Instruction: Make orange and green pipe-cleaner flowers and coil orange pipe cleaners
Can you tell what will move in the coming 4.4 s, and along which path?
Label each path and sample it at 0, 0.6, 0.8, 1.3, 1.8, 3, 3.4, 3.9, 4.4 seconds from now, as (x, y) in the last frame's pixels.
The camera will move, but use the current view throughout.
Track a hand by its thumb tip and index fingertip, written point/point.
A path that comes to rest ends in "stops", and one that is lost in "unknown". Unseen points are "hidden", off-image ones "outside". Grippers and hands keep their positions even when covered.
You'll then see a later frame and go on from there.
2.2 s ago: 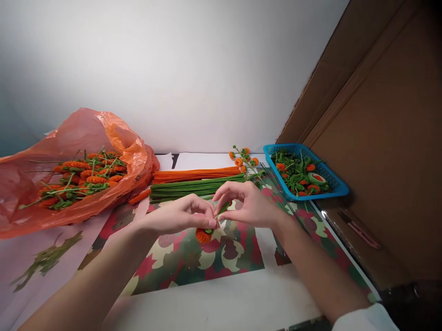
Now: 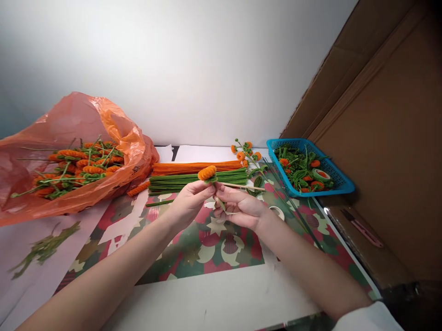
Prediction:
orange pipe-cleaner flower: (207, 174) (206, 174) (204, 175) (201, 172) (201, 176) (201, 168) (199, 164) (198, 166) (206, 160)
left hand: (217, 187)/(218, 188) (218, 185)/(213, 193) (218, 184)/(214, 191) (215, 183)/(218, 183) (216, 184)/(211, 191) (212, 180)/(206, 190) (210, 180)/(216, 178) (210, 177)/(208, 184) (213, 180)/(216, 180)
right hand: (214, 192)/(213, 187) (214, 195)/(223, 180) (220, 194)/(219, 182) (211, 197)/(218, 188) (214, 200)/(218, 199) (217, 197)/(217, 202) (214, 194)/(227, 190) (206, 198)/(222, 197) (211, 197)/(224, 192)

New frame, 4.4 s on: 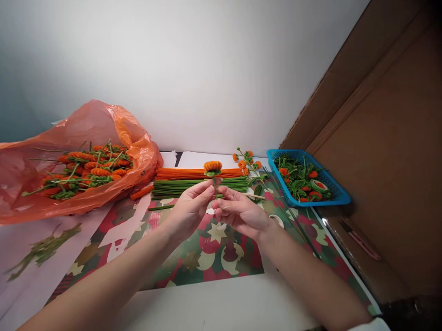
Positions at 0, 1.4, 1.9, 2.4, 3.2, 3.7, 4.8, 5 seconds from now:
orange pipe-cleaner flower: (213, 167) (191, 171) (196, 171) (200, 168) (201, 171) (196, 163) (192, 168) (192, 167)
left hand: (219, 186)/(220, 186) (218, 187)/(212, 190) (217, 186)/(208, 194) (213, 180)/(212, 180) (213, 181)/(208, 190) (209, 175)/(203, 185) stops
right hand: (217, 202)/(228, 199) (216, 197)/(228, 197) (221, 204)/(222, 211) (215, 201)/(227, 200) (216, 209)/(218, 214) (216, 193)/(208, 200) (208, 202)/(202, 214) (212, 204)/(210, 215)

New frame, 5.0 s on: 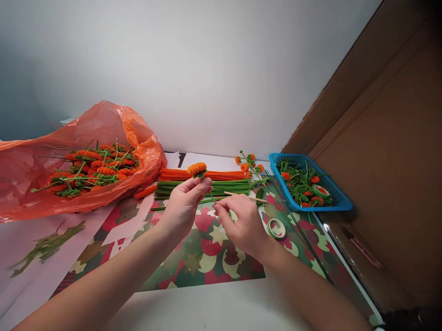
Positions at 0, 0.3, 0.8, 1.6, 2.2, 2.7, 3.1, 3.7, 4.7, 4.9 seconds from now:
orange pipe-cleaner flower: (198, 169) (203, 174) (208, 171) (213, 186) (225, 198) (225, 197) (228, 199) (155, 159) hidden hidden
coiled orange pipe cleaner: (145, 192) (145, 192) (145, 192) (145, 192) (145, 192) (145, 192) (145, 192) (145, 192) (150, 193) (145, 203)
left hand: (214, 181)/(205, 186) (216, 181)/(213, 189) (219, 184)/(221, 182) (213, 192)/(216, 193) (217, 200)/(219, 204) (216, 197)/(217, 203) (216, 196)/(216, 200) (144, 166)/(141, 171) (144, 201)/(147, 202) (135, 213)/(139, 209)
right hand: (216, 207)/(214, 218) (222, 208)/(224, 221) (232, 203)/(232, 220) (210, 210)/(217, 185) (222, 205)/(223, 195) (221, 211)/(226, 178) (229, 203)/(220, 196) (234, 197)/(244, 159) (209, 206)/(206, 195) (196, 200)/(191, 185)

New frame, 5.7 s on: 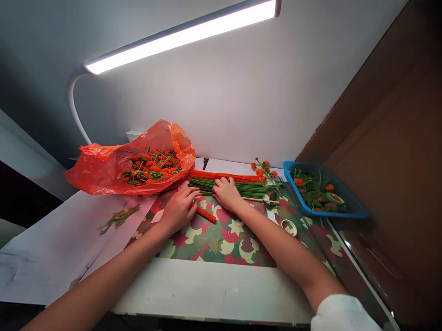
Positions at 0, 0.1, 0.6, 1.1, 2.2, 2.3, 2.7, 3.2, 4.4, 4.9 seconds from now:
coiled orange pipe cleaner: (205, 214) (205, 214) (214, 212) stops
single green pipe cleaner: hidden hidden (204, 195) (309, 139) (283, 242) (283, 241) (288, 237) (271, 183) hidden (277, 220)
bundle of green pipe cleaners: (228, 188) (228, 188) (228, 188) (236, 187) (237, 177) (237, 176) (237, 179) (238, 162) (232, 174) (228, 182)
left hand: (197, 201)/(202, 197) (198, 197)/(203, 193) (195, 194)/(197, 195) (212, 193)/(217, 177) (224, 184)/(224, 180) (224, 184)/(224, 180) (222, 186)/(225, 182) (230, 173)/(231, 168) (224, 182)/(226, 174) (265, 192)/(262, 190)
right hand: (213, 194)/(213, 193) (213, 194)/(213, 195) (213, 191)/(211, 193) (300, 152)/(292, 152) (270, 239)/(270, 245) (270, 240)/(270, 245) (271, 234)/(283, 243) (258, 181)/(262, 181) (291, 204)/(292, 197) (270, 219)/(271, 213)

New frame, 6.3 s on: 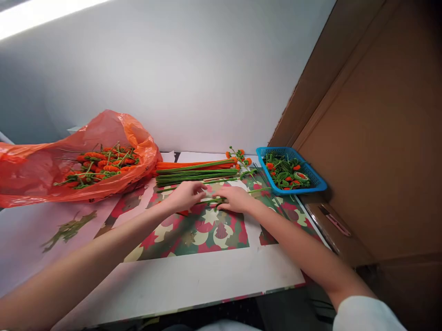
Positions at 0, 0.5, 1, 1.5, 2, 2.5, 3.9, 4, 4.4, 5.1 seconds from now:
coiled orange pipe cleaner: (183, 212) (163, 211) (181, 193) (174, 168) (178, 165) (181, 168) (176, 181) stops
single green pipe cleaner: (231, 196) (269, 161) (303, 148) (231, 218) (227, 225) (227, 233) (227, 237) stops
left hand: (205, 191)/(205, 191) (169, 215)/(178, 205) (193, 191)/(191, 198) (184, 163)/(188, 162) (189, 163)/(194, 164) (193, 164)/(197, 167) (186, 182)/(186, 182) (185, 182)/(186, 181) (190, 182)/(190, 182) (185, 183)/(187, 182)
right hand: (217, 208)/(212, 197) (257, 165)/(257, 166) (295, 150)/(301, 148) (216, 202)/(219, 213) (211, 200)/(212, 210) (213, 198)/(213, 208) (213, 211)/(214, 220) (213, 211)/(214, 221) (211, 213)/(212, 222) (209, 213)/(212, 222)

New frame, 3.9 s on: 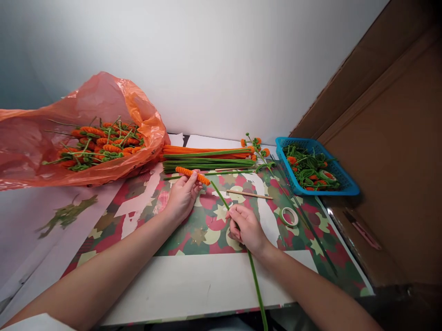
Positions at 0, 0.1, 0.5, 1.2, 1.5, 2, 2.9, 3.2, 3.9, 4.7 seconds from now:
coiled orange pipe cleaner: (193, 175) (192, 175) (197, 176) (193, 176) (191, 176) (199, 181) (223, 209) (224, 209) (224, 210) (213, 198)
single green pipe cleaner: (244, 241) (245, 241) (246, 242) (245, 242) (248, 242) (254, 183) (247, 184) (248, 185) hidden hidden
left hand: (197, 171)/(197, 171) (196, 171)/(197, 171) (203, 173)/(202, 172) (196, 172)/(199, 172) (192, 172)/(197, 171) (202, 177)/(204, 177) (232, 212)/(234, 209) (233, 212)/(235, 211) (233, 213)/(233, 213) (223, 195)/(220, 198)
right hand: (228, 208)/(229, 219) (228, 209)/(228, 220) (227, 211)/(227, 221) (225, 212)/(227, 221) (228, 208)/(229, 218) (266, 177)/(269, 174) (262, 181)/(264, 177) (261, 181)/(264, 178) unknown

